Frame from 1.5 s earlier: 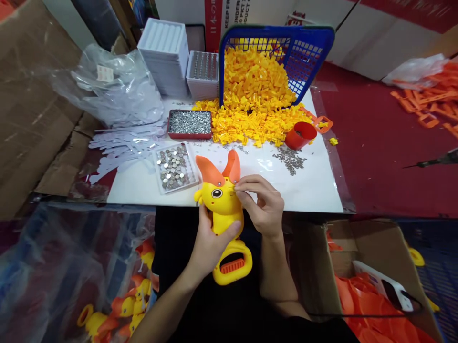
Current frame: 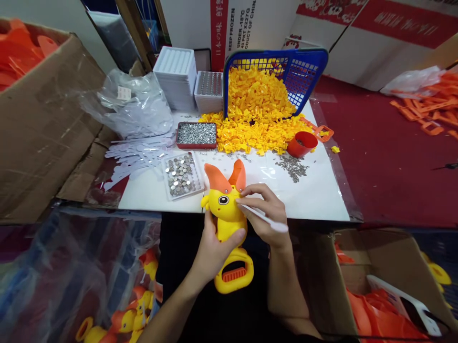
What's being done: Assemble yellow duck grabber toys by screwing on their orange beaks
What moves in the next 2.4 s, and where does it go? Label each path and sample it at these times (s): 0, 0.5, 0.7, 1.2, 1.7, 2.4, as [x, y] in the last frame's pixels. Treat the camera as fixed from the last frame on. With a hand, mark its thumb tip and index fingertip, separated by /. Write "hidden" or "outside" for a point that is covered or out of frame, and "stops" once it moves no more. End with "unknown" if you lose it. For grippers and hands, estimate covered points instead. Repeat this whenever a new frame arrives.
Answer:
white plastic strip with round end: [263, 217] [255, 211] [259, 211] [254, 221] [213, 223] [211, 229]
right hand: [242, 204]/[233, 204] [242, 203]/[236, 204] [241, 206]/[236, 204] [245, 210]/[235, 211] [234, 205]/[246, 194] [243, 212]/[246, 181]

